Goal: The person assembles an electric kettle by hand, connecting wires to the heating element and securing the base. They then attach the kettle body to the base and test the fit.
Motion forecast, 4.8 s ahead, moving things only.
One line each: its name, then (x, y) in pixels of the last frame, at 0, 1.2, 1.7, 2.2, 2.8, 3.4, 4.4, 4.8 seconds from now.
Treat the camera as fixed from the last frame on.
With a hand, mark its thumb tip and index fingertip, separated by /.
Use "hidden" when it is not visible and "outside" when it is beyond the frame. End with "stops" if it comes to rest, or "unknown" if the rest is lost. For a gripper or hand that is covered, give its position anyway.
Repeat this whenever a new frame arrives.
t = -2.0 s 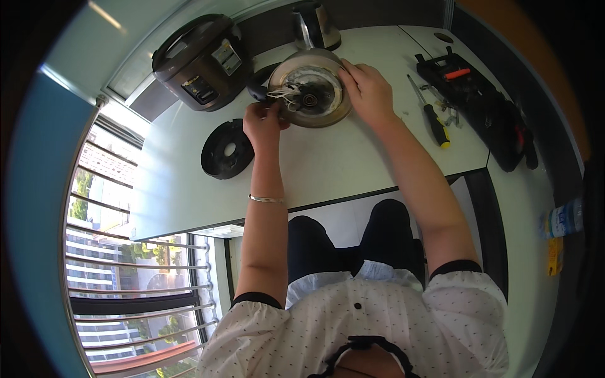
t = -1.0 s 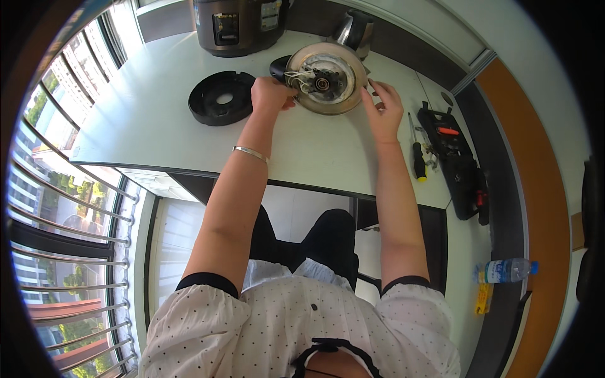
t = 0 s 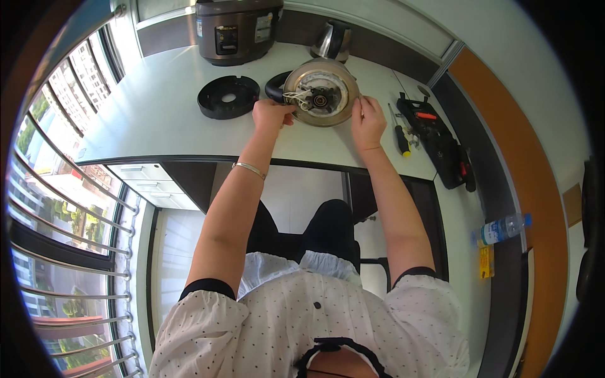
black and yellow screwdriver: (400, 135) (398, 128) (410, 127) (354, 181) (333, 206) (348, 178) (342, 164) (351, 179)
left hand: (293, 108)/(286, 112) (290, 121)/(281, 115) (293, 121)/(284, 116) (311, 155)/(315, 153) (327, 200)/(326, 189) (317, 213)/(318, 202) (322, 164)/(321, 156) (320, 162)/(316, 153)
right hand: (357, 100)/(358, 94) (394, 138)/(401, 131) (407, 139)/(417, 128) (362, 199)/(360, 180) (324, 225)/(331, 207) (345, 186)/(344, 179) (337, 170)/(337, 164) (342, 189)/(347, 176)

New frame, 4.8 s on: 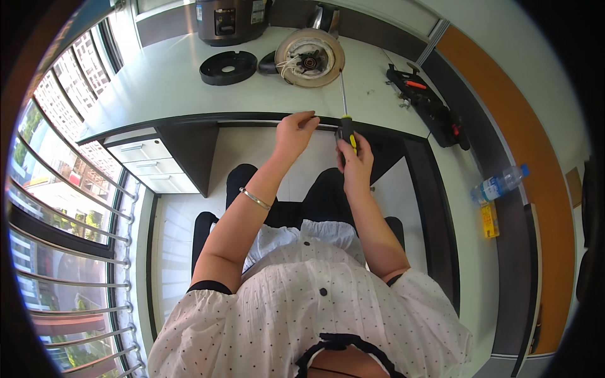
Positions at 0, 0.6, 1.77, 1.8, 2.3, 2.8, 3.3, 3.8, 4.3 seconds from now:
round black plastic kettle base cover: (228, 68) (228, 68) (228, 68) (228, 68) (230, 67) (213, 66) (226, 76) (312, 117) (335, 135)
black and yellow screwdriver: (347, 127) (354, 136) (404, 109) (404, 109) (379, 94) (384, 92) stops
left hand: (316, 120)/(312, 113) (284, 114)/(280, 104) (284, 109)/(281, 98) (282, 109)/(278, 97) (224, 85)/(225, 74) (206, 87)/(201, 82) (191, 103)/(200, 89) (264, 126)/(279, 113) (303, 124)/(309, 118)
right hand: (339, 141)/(343, 132) (345, 146)/(347, 138) (388, 119)/(391, 112) (388, 118)/(391, 110) (376, 111)/(375, 97) (383, 103)/(388, 96) (386, 102)/(395, 96) (354, 112)/(353, 101) (367, 134)/(360, 123)

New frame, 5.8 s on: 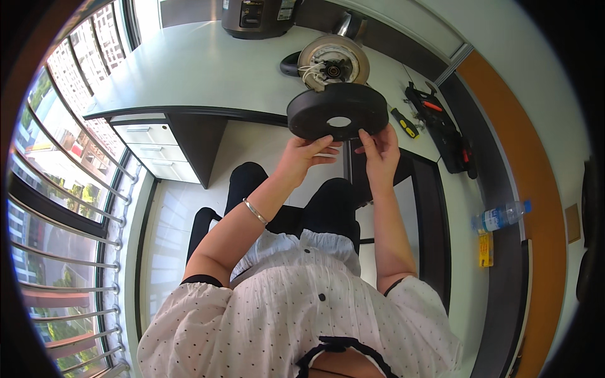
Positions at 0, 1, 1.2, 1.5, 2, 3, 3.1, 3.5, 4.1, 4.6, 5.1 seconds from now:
steel electric kettle body with black handle and open underside: (333, 62) (333, 62) (333, 62) (333, 67) (341, 64) (327, 38) (329, 39) (344, 53) (339, 46) (334, 39) (332, 41)
round black plastic kettle base cover: (337, 113) (380, 94) (385, 96) (386, 100) (377, 106) (370, 108) (369, 108) (372, 96) (371, 72) (357, 66) (357, 68)
left hand: (329, 138)/(330, 133) (321, 114)/(314, 89) (288, 90)/(286, 61) (288, 84)/(294, 65) (297, 73)/(299, 58) (286, 51)/(287, 41) (288, 52)/(288, 41) (303, 57)/(303, 45) (308, 65)/(306, 51) (314, 66)/(312, 53) (316, 68)/(315, 55)
right hand: (360, 132)/(375, 115) (397, 103)/(393, 95) (403, 106)/(399, 98) (403, 109)/(399, 102) (396, 113)/(390, 106) (387, 115)/(388, 106) (387, 114)/(388, 106) (392, 106)/(393, 98) (392, 79)/(395, 74) (384, 66)/(389, 59) (383, 66)/(390, 61)

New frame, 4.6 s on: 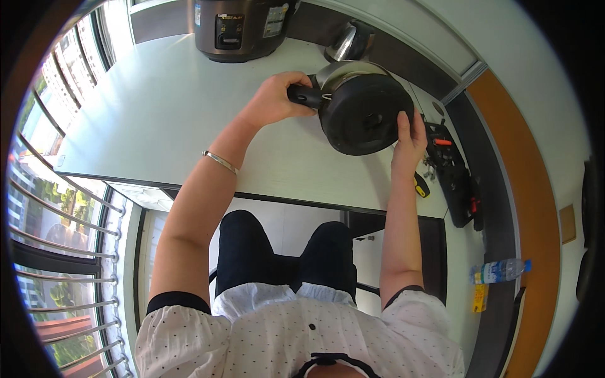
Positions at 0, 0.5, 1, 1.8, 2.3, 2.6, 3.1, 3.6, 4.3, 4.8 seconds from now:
steel electric kettle body with black handle and open underside: (340, 76) (338, 78) (340, 80) (340, 81) (340, 80) (340, 81) (340, 81) (342, 81) (345, 77) (357, 75)
round black plastic kettle base cover: (369, 115) (370, 118) (370, 117) (366, 120) (365, 122) (366, 124) (367, 124) (366, 124) (354, 120) (332, 114)
left hand: (312, 113)/(309, 92) (315, 117)/(313, 96) (317, 123)/(314, 99) (322, 130)/(311, 101) (322, 131)/(312, 102) (325, 134)/(313, 102) (325, 134)/(315, 102) (323, 136)/(319, 96) (313, 130)/(314, 84) (288, 122)/(295, 77)
right hand: (402, 114)/(407, 100) (401, 114)/(408, 103) (400, 114)/(410, 105) (395, 116)/(408, 106) (394, 116)/(402, 107) (396, 118)/(400, 109) (395, 118)/(398, 111) (393, 119)/(399, 111) (378, 118)/(391, 107) (352, 128)/(379, 101)

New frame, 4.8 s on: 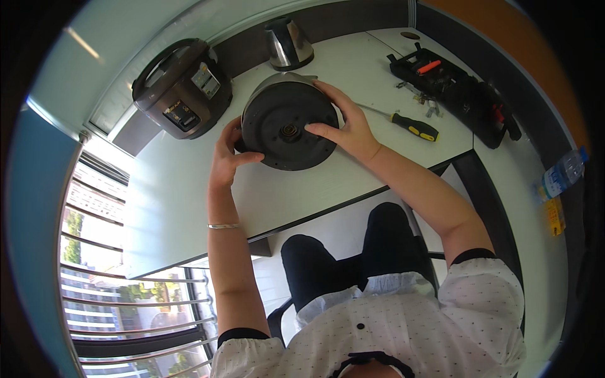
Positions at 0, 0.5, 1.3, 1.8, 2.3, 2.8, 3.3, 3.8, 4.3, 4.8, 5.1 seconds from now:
steel electric kettle body with black handle and open underside: (277, 83) (285, 84) (277, 80) (276, 84) (278, 80) (245, 133) (264, 94) (272, 95) (271, 91) (270, 90) (267, 87)
round black plastic kettle base cover: (290, 127) (285, 130) (268, 123) (264, 129) (269, 125) (289, 112) (310, 104) (317, 104) (318, 106) (310, 112) (302, 116)
left hand: (262, 157)/(247, 117) (265, 162)/(248, 124) (254, 147)/(247, 126) (252, 153)/(244, 129) (260, 149)/(250, 130) (272, 142)/(251, 117) (291, 142)/(255, 111) (296, 140)/(258, 108) (295, 140)/(260, 108) (289, 146)/(257, 111) (282, 149)/(253, 112)
right hand: (309, 128)/(317, 85) (302, 130)/(316, 90) (283, 123)/(294, 78) (285, 135)/(297, 81) (293, 126)/(297, 83) (313, 110)/(309, 77) (337, 100)/(323, 86) (348, 100)/(324, 86) (348, 103)/(323, 88) (325, 97)/(322, 81) (314, 101)/(314, 79)

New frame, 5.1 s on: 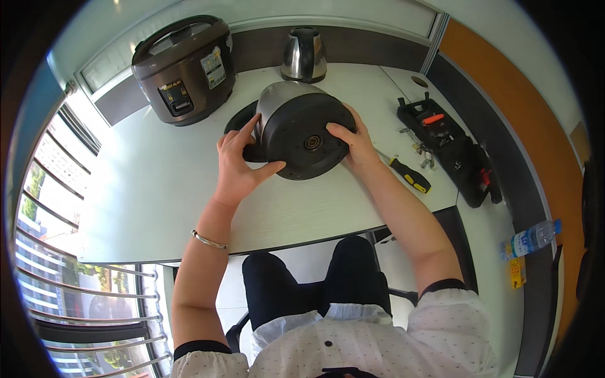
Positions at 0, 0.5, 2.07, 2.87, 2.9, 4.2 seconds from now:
steel electric kettle body with black handle and open underside: (284, 95) (285, 94) (292, 93) (293, 89) (292, 89) (248, 103)
round black plastic kettle base cover: (310, 137) (300, 140) (288, 142) (283, 138) (282, 136) (196, 110)
left hand: (279, 166)/(260, 118) (274, 157)/(252, 117) (276, 152)/(257, 130) (271, 148)/(256, 131) (269, 147)/(255, 130) (191, 126)/(203, 109)
right hand: (328, 126)/(330, 102) (317, 131)/(325, 103) (303, 138)/(319, 103) (304, 133)/(316, 98) (305, 132)/(316, 98) (293, 174)/(304, 102)

